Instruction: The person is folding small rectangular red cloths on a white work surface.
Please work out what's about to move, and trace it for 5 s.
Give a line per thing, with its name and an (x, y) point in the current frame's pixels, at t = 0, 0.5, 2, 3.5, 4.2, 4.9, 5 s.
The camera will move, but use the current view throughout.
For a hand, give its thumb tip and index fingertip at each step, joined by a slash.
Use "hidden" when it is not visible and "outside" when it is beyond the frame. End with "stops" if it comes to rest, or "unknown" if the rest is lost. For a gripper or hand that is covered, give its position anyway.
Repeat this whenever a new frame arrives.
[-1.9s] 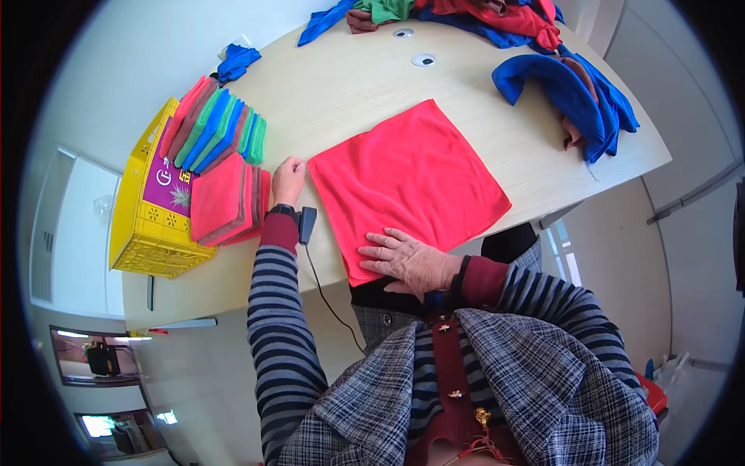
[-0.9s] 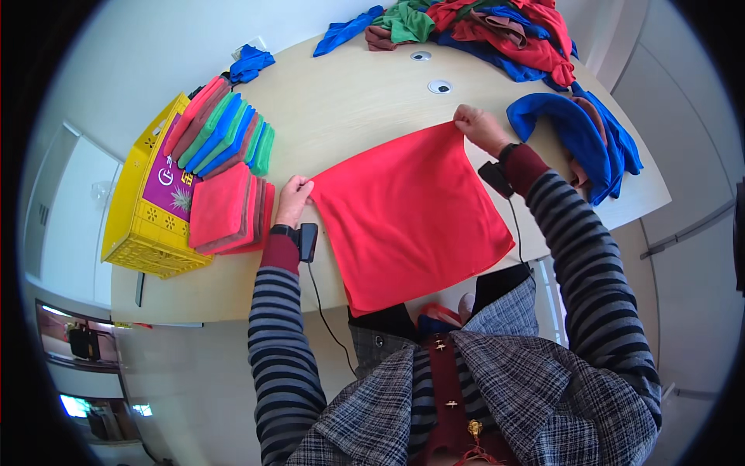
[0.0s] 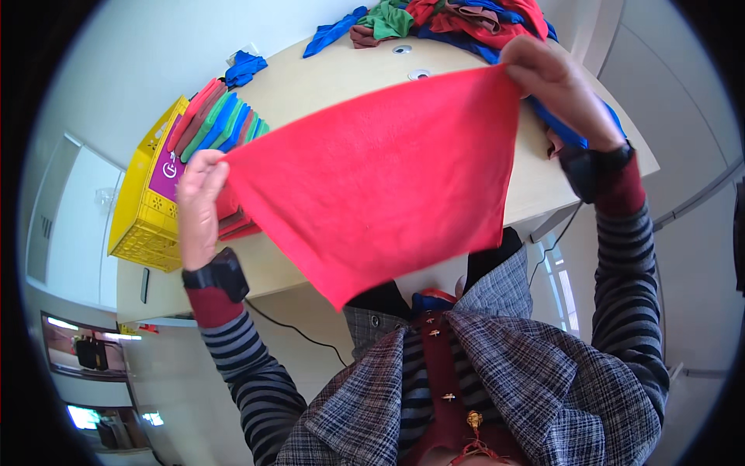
red cloth: (384, 181) (394, 204) (398, 186) (397, 184) (395, 185) (388, 187) (389, 187)
left hand: (225, 164)/(228, 162) (307, 159)/(305, 164) (344, 245)/(329, 225) (416, 179)/(415, 178) (449, 197)/(452, 192) (437, 200)/(438, 195) (438, 201)/(439, 196)
right hand: (508, 71)/(503, 72) (448, 112)/(448, 113) (485, 194)/(490, 176) (481, 220)/(477, 210) (468, 199)/(467, 193) (456, 200)/(447, 189) (456, 200)/(446, 190)

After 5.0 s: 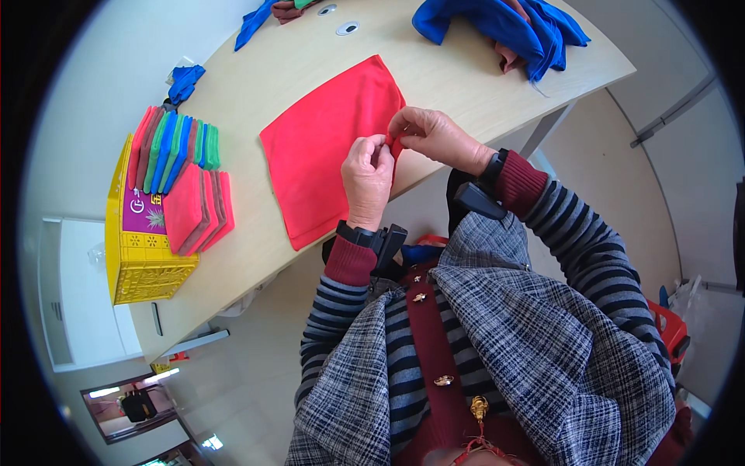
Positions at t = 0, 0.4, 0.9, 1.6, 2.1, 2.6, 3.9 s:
red cloth: (332, 148) (332, 147) (334, 146) (331, 146) (326, 139) (292, 172) (170, 188)
left hand: (383, 147)/(383, 141) (392, 150)/(392, 141) (399, 151)/(396, 143) (399, 151)/(393, 145) (331, 164)/(325, 159) (211, 193)/(208, 191) (110, 278)/(111, 272)
right hand: (403, 141)/(390, 133) (404, 138)/(391, 128) (410, 136)/(390, 128) (408, 136)/(383, 128) (396, 131)/(383, 127) (413, 97)/(406, 93) (195, 40)/(197, 41)

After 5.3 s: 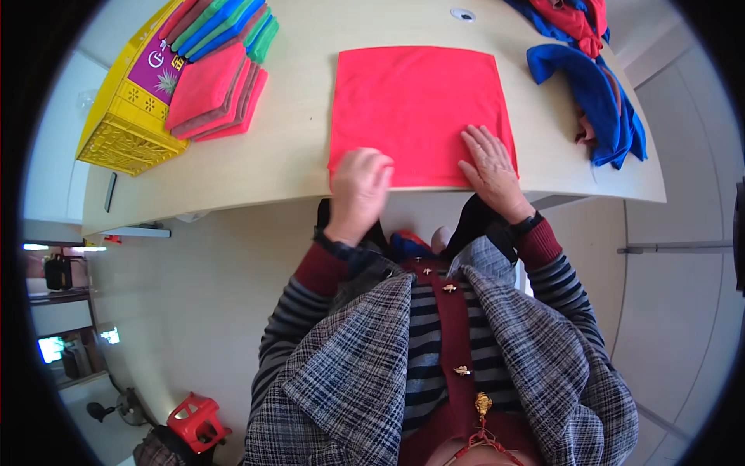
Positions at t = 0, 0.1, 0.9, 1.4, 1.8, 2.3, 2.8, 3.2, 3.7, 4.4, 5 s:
left hand: (387, 170)/(386, 160) (349, 176)/(346, 165) (337, 166)/(336, 163) (318, 130)/(315, 128) (336, 67)/(335, 62) (329, 61)/(333, 60) (331, 62)/(337, 61) (332, 62)/(340, 59) (358, 139)/(355, 114) (349, 154)/(338, 122) (412, 127)/(407, 96)
right hand: (462, 161)/(464, 132) (467, 162)/(471, 132) (423, 175)/(424, 145) (366, 159)/(368, 152) (376, 158)/(379, 154) (360, 187)/(361, 181) (344, 197)/(345, 193) (347, 201)/(340, 191) (351, 208)/(340, 196) unknown

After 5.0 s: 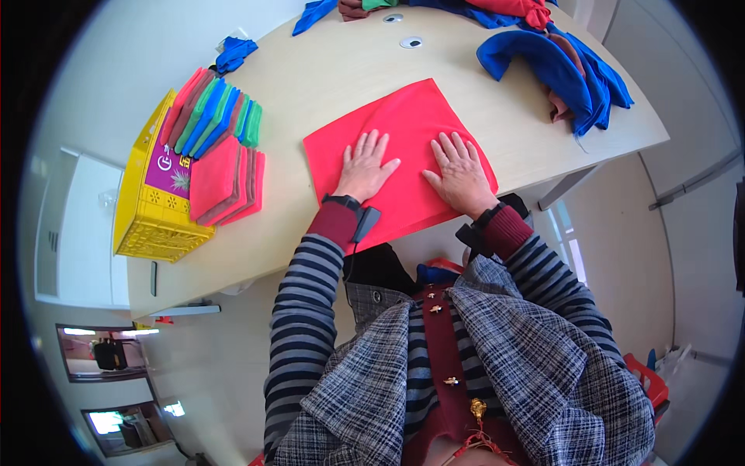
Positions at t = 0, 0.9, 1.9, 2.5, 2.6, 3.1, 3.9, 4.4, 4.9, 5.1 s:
red cloth: (398, 157) (398, 157) (382, 155) (378, 150) stops
left hand: (397, 164)/(385, 137) (360, 141)/(350, 121) (305, 127)/(298, 124) (367, 194)/(352, 170) (351, 197)/(333, 176) (389, 182)/(375, 159) (366, 168)/(349, 146) (335, 180)/(318, 161) (347, 149)/(331, 131) unknown
right hand: (425, 171)/(437, 140) (362, 141)/(364, 114) (422, 79)/(420, 72) (408, 184)/(407, 152) (415, 181)/(415, 149) (391, 191)/(389, 161) (381, 161)/(381, 129) (432, 122)/(439, 95) (393, 119)/(397, 94) unknown

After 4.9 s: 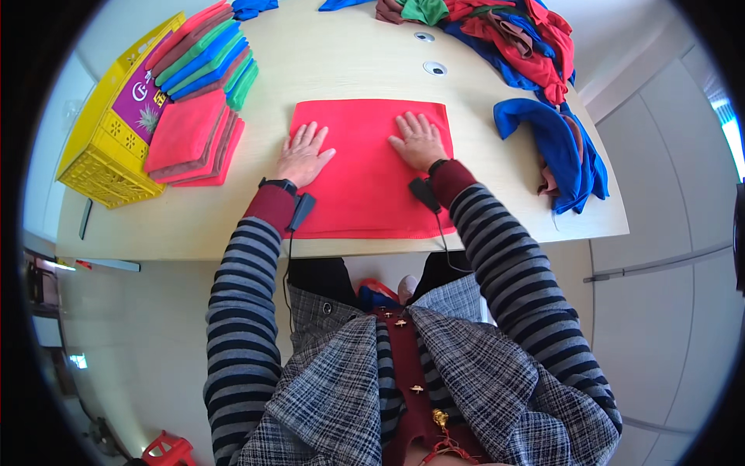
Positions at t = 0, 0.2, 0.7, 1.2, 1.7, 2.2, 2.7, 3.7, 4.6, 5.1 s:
red cloth: (369, 165) (369, 165) (369, 165) (369, 165) (369, 165) (369, 165) (361, 198) (356, 185) (370, 192) (390, 194)

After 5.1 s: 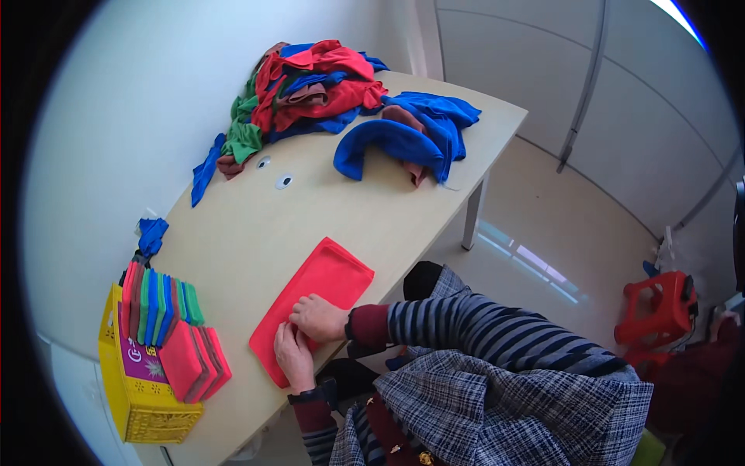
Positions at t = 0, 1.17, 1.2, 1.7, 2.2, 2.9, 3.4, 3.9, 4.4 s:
red cloth: (319, 301) (302, 321) (302, 321) (302, 321) (302, 321) (302, 321) (302, 321) (302, 321) (314, 321)
left hand: (299, 332)/(286, 322) (282, 362)/(267, 357) (285, 356)/(269, 350) (306, 364)/(297, 357) (286, 371)/(279, 367) (281, 346)/(259, 343) (301, 346)/(277, 338) (294, 356)/(272, 352) (285, 360)/(280, 366)
right hand: (303, 325)/(301, 320) (329, 295)/(315, 274) (326, 303)/(311, 282) (339, 348)/(311, 333) (362, 289)/(344, 268) (321, 308)/(308, 282) (325, 322)/(308, 301) unknown

